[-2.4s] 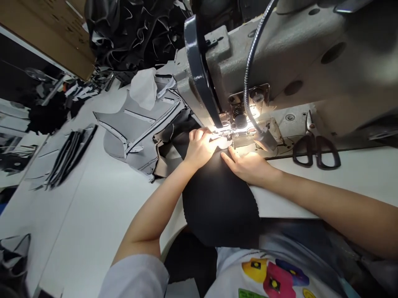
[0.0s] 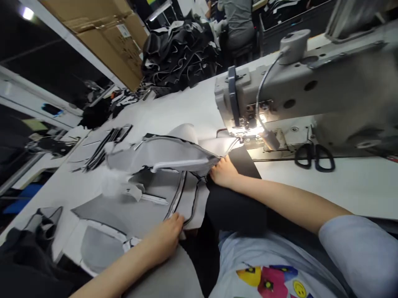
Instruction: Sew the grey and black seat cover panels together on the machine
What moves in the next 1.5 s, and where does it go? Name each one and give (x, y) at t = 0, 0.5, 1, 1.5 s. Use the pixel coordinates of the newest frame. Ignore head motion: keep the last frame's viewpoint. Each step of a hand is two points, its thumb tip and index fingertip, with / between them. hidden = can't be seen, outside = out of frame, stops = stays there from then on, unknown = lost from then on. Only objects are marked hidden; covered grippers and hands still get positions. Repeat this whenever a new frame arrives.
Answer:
grey and black seat cover assembly: (149, 195) (157, 180) (170, 170) (168, 168)
black fabric panel with grey backing: (236, 203) (234, 189) (231, 188) (225, 194)
left hand: (172, 235)/(183, 228) (219, 147)/(218, 139) (226, 143)/(234, 143) (234, 149)/(237, 148)
right hand: (208, 172)/(209, 168) (260, 185)/(240, 180) (243, 194)/(226, 183) (238, 180)/(225, 172)

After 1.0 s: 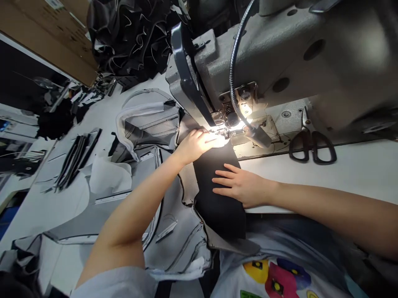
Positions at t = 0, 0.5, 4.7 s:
grey and black seat cover assembly: (146, 186) (142, 186) (149, 196)
black fabric panel with grey backing: (221, 197) (214, 206) (221, 185)
left hand: (208, 143)/(219, 141) (218, 150)/(223, 146) (214, 179)/(220, 173)
right hand: (235, 201)/(214, 192) (227, 186)/(212, 178) (203, 160)/(206, 162)

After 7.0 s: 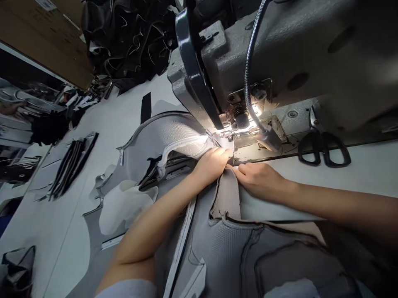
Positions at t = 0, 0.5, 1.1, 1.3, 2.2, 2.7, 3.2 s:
grey and black seat cover assembly: (174, 203) (182, 206) (184, 208) (184, 207) (188, 204) (189, 209) (190, 210)
left hand: (225, 158)/(228, 156) (228, 152)/(230, 150) (226, 146)/(225, 150) (227, 145)/(226, 151) (226, 141)/(226, 147) stops
right hand: (240, 178)/(235, 177) (240, 161)/(233, 155) (241, 156)/(234, 150) (241, 154)/(233, 148) stops

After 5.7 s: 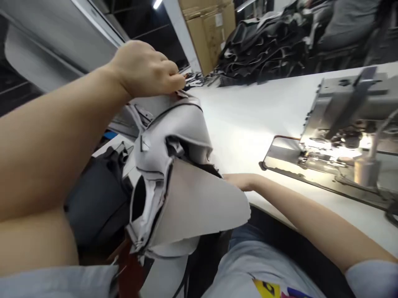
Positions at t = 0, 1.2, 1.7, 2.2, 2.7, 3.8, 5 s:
grey and black seat cover assembly: (165, 153) (256, 128) (251, 133) (247, 131) (246, 138) stops
black fabric panel with grey backing: (199, 203) (247, 180) (268, 167) (288, 173) (274, 185) (264, 204) (259, 202)
left hand: (174, 72)/(167, 81) (272, 149)/(278, 140) (262, 198)/(249, 198) (295, 221)/(289, 212) (222, 187)/(217, 193) (235, 159)/(231, 163) (239, 153)/(248, 150)
right hand: (217, 188)/(218, 186) (275, 200)/(271, 198) unknown

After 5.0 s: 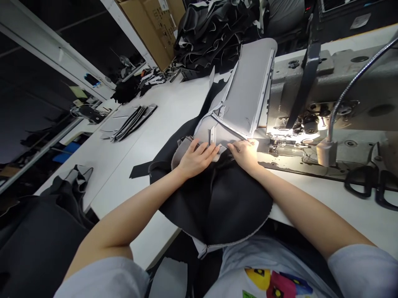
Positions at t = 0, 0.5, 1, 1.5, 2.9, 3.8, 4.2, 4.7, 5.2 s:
grey and black seat cover assembly: (218, 137) (213, 141) (215, 127) (226, 127) (225, 129) (226, 128) (226, 126) stops
black fabric panel with grey backing: (239, 203) (257, 211) (253, 168) (255, 192) (255, 192) (254, 193) (253, 188) (258, 170) (243, 184)
left hand: (210, 155)/(220, 150) (243, 168)/(243, 175) (251, 147)/(253, 149) (265, 157)/(272, 155) (268, 157)/(267, 158) (271, 157)/(269, 155) (270, 153)/(269, 155) (237, 169)/(254, 151) (236, 131)/(245, 130)
right hand: (227, 143)/(231, 152) (237, 143)/(236, 143) (257, 186)/(242, 175) (263, 184)/(256, 175) (263, 179)/(256, 171) (261, 181)/(253, 173) (262, 178)/(251, 166) (243, 192)/(231, 185) (250, 194)/(245, 179)

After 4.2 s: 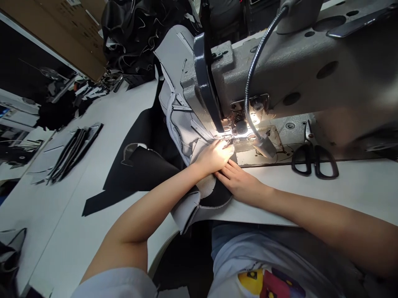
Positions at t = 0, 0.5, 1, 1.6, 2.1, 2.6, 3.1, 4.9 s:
grey and black seat cover assembly: (174, 137) (169, 134) (170, 134) (179, 135) (183, 134) (182, 130) (177, 124) (165, 169)
black fabric panel with grey backing: (219, 195) (221, 173) (209, 194) (227, 176) (227, 173) (229, 162) hidden hidden
left hand: (229, 152)/(229, 153) (200, 179)/(213, 155) (188, 138)/(199, 134) (220, 183)/(225, 157) (216, 170)/(229, 150) (223, 164)/(231, 145) (226, 158)/(231, 149) (245, 183)/(241, 182)
right hand: (225, 181)/(212, 172) (211, 202)/(197, 199) (217, 203)/(210, 187) (214, 214)/(209, 205) (212, 203)/(205, 194) (219, 189)/(218, 185) (232, 171)/(223, 168) (218, 209)/(216, 199)

